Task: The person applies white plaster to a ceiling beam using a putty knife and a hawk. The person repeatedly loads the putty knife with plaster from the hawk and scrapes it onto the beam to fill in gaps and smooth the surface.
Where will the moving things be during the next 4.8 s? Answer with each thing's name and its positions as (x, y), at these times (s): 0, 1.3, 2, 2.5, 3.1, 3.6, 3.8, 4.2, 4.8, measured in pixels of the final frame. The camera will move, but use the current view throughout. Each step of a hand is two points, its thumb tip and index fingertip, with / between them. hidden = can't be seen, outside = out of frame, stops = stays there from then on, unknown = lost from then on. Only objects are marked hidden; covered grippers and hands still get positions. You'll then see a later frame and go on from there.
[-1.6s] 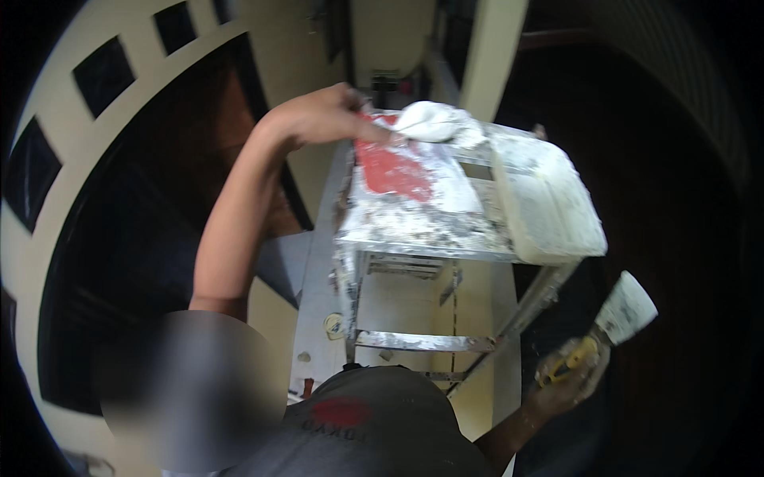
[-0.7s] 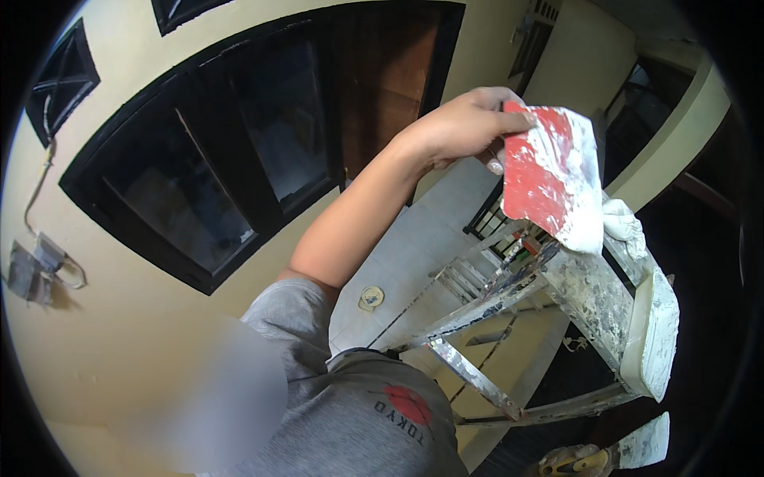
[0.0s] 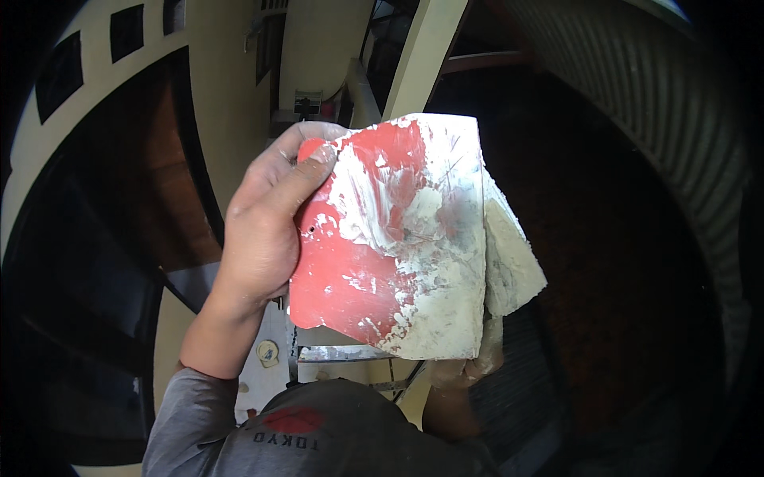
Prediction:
red plaster-covered hawk: (392, 236) (373, 231) (349, 194) (361, 202) (350, 203) (322, 207) (337, 207) (320, 210) (320, 210)
yellow-handled putty knife: (501, 280) (449, 322) (428, 320) (467, 313) (489, 249) (680, 213) hidden hidden hidden
left hand: (326, 151)/(353, 140) (310, 181)/(323, 164) (257, 154)/(269, 136) (250, 196)/(250, 160) (278, 194)/(273, 159) (278, 156)/(300, 142) (296, 158)/(317, 147) (227, 134)/(254, 130) (235, 295)/(251, 234)
right hand: (459, 327)/(481, 291) (435, 351)/(446, 324) (426, 364)/(430, 340) (465, 357)/(472, 322) (479, 298)/(492, 259) (673, 256)/(684, 228) unknown

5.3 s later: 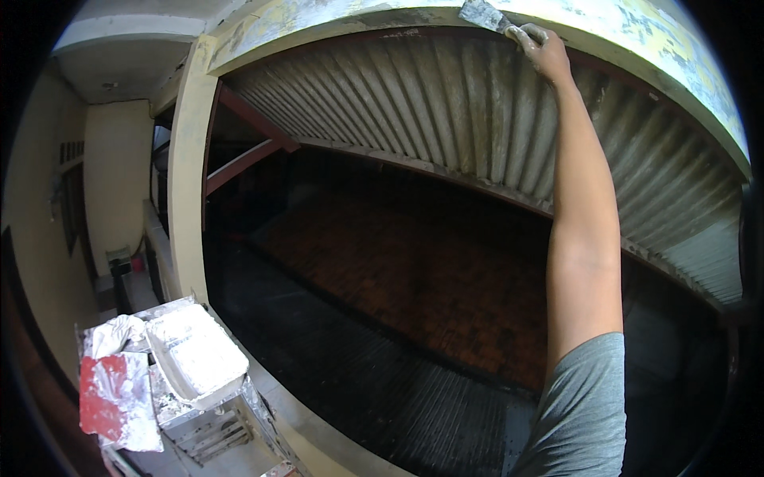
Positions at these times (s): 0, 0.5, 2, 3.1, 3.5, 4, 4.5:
yellow-handled putty knife: (503, 25) (535, 53) (509, 22) (485, 40) (479, 37) (483, 34) (478, 56)
left hand: outside/(103, 444) outside/(111, 455) outside/(112, 458) outside/(113, 459) (138, 473)/(113, 459) outside/(110, 461) outside/(112, 460)
right hand: (516, 33)/(517, 30) (545, 59)/(545, 54) (514, 30)/(525, 34) (478, 55)/(491, 51) (474, 44)/(478, 47) (476, 40)/(481, 42) (475, 62)/(480, 64)

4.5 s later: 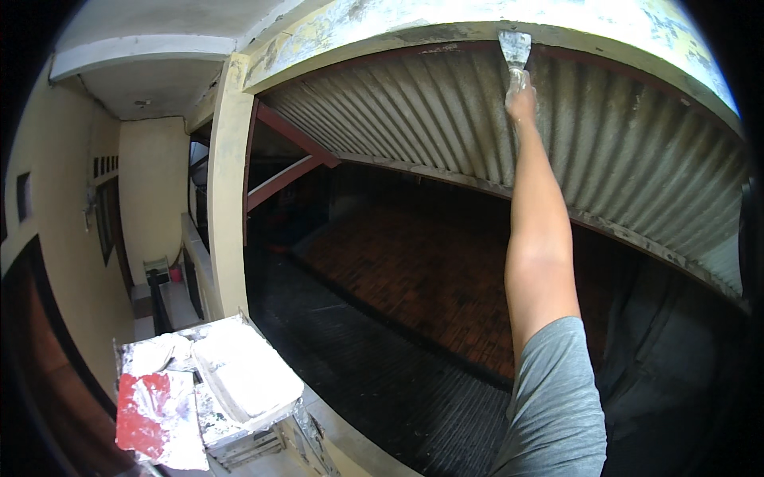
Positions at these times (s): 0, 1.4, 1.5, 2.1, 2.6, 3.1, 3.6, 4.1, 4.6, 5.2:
yellow-handled putty knife: (516, 67) (398, 16) (369, 40) outside outside outside outside outside (447, 470) (354, 466)
crumpled white rag: (156, 353) (156, 353) (156, 353) (156, 353) (156, 353) (156, 353) (156, 353) (172, 324) (167, 295) (179, 355)
left hand: outside/(143, 468) outside/(147, 464) outside/(145, 463) outside/(147, 468) (147, 476)/(138, 462) outside/(157, 463) (149, 360)/(146, 315) (166, 340)/(169, 316) (170, 300)/(167, 293) (175, 348)/(179, 344)
right hand: (513, 73)/(517, 75) (409, 6)/(373, 10) (384, 20)/(362, 38) outside outside outside outside outside (456, 476)/outside outside

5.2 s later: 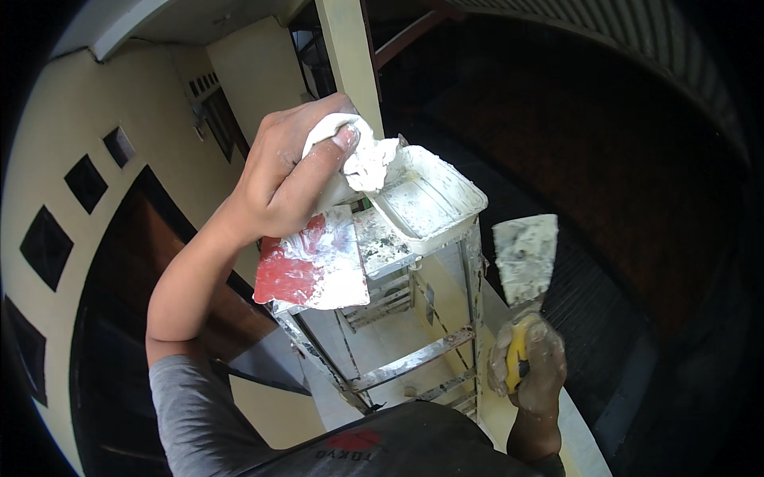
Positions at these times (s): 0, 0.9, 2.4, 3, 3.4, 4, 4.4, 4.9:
red plaster-covered hawk: (313, 262) (313, 262) (335, 288) (332, 291) (328, 263) (317, 260) stops
yellow-handled putty knife: (523, 304) (479, 308) (392, 335) (371, 358) (447, 354) (499, 346) (496, 347) (425, 378)
crumpled white rag: (352, 155) (286, 159) (289, 297) (290, 294) (289, 281) (261, 289) (249, 299) (274, 319)
left hand: (352, 138)/(351, 145) (312, 164)/(307, 152) (280, 339)/(296, 265) (286, 337)/(297, 267) (297, 318)/(283, 257) (276, 298)/(260, 265) (242, 306)/(253, 280) (280, 329)/(264, 292)
right hand: (541, 326)/(505, 341) (481, 343)/(476, 314) (363, 354)/(365, 337) (363, 374)/(362, 363) (424, 387)/(429, 362) (487, 370)/(500, 345) (490, 370)/(495, 345) (453, 406)/(431, 371)

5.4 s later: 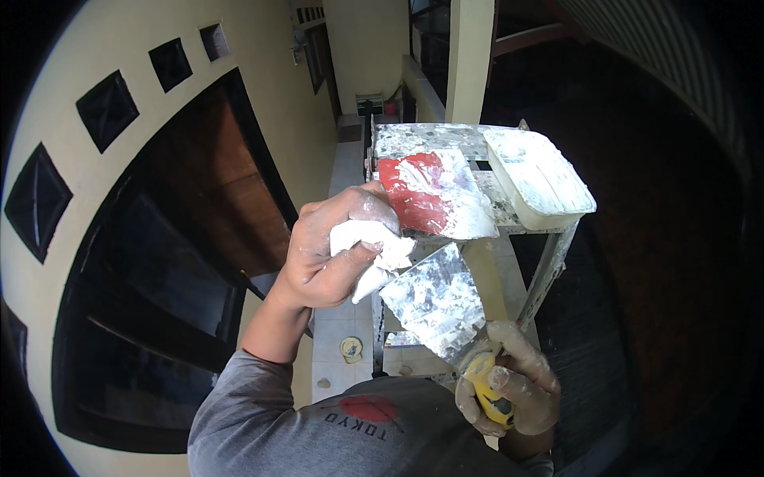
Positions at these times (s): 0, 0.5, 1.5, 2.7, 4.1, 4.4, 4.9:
yellow-handled putty knife: (463, 346) (476, 353) (479, 347) (743, 252) hidden hidden hidden
crumpled white rag: (371, 249) (387, 278) (421, 278) (398, 152) (416, 161) (419, 159) (422, 157)
left hand: (386, 247)/(388, 231) (388, 285)/(394, 252) (395, 296)/(406, 298) (396, 143)/(406, 132) (411, 161)/(437, 150) (412, 164)/(440, 151) (416, 168)/(445, 156)
right hand: (501, 374)/(468, 329) (521, 377)/(490, 325) (510, 378)/(483, 333) unknown

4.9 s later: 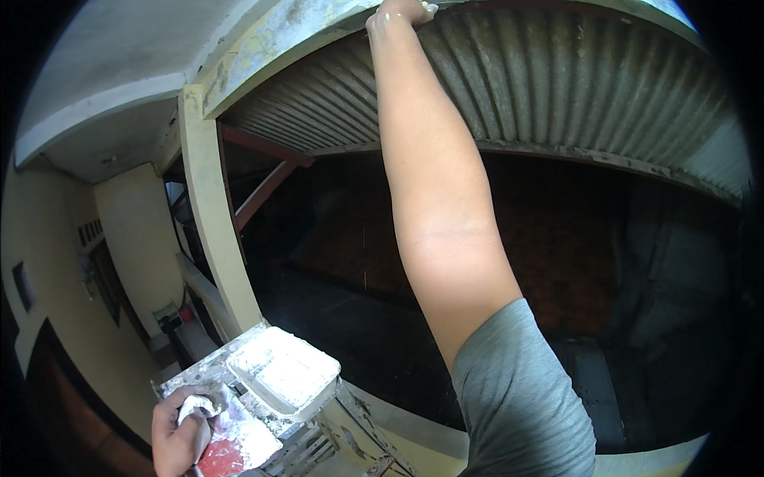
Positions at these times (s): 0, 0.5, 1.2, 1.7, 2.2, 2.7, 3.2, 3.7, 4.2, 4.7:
yellow-handled putty knife: (425, 6) (375, 2) (447, 6) (438, 1) (402, 17) (418, 35) (449, 77) (489, 221) (461, 406) (511, 377)
right hand: outside outside (448, 23)/(447, 14) (436, 18)/(440, 2) (412, 36)/(411, 30) (426, 63)/(423, 46) (453, 115)/(451, 97) (510, 235)/(495, 202) (470, 404)/(460, 404) (519, 390)/(500, 394)

